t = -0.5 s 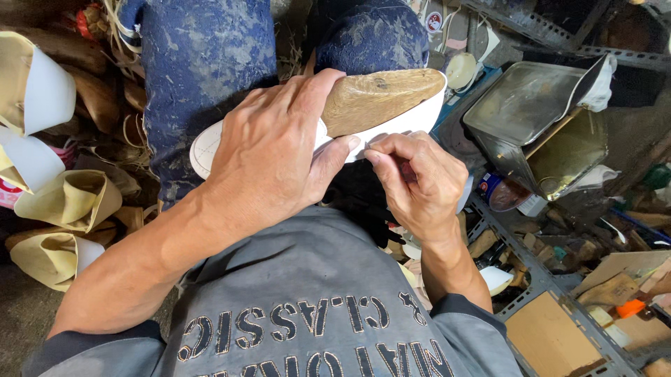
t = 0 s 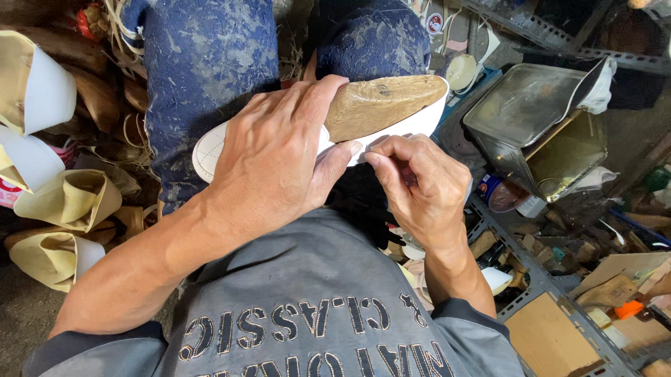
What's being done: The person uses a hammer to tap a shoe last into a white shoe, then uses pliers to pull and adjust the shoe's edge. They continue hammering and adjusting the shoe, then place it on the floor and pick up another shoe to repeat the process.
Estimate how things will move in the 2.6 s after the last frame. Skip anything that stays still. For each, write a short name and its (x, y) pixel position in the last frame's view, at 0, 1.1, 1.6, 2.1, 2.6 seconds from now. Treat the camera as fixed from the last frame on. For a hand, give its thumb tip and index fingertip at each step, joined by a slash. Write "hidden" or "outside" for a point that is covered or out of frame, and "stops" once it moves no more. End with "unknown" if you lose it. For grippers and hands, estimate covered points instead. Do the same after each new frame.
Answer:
white shoe on wooden last: (354, 121) (357, 121) (360, 100) (354, 102) (354, 98)
left hand: (350, 150)/(341, 85) (352, 148)/(340, 85) (342, 105)/(317, 45) (333, 101)/(310, 51) (334, 103)/(313, 63)

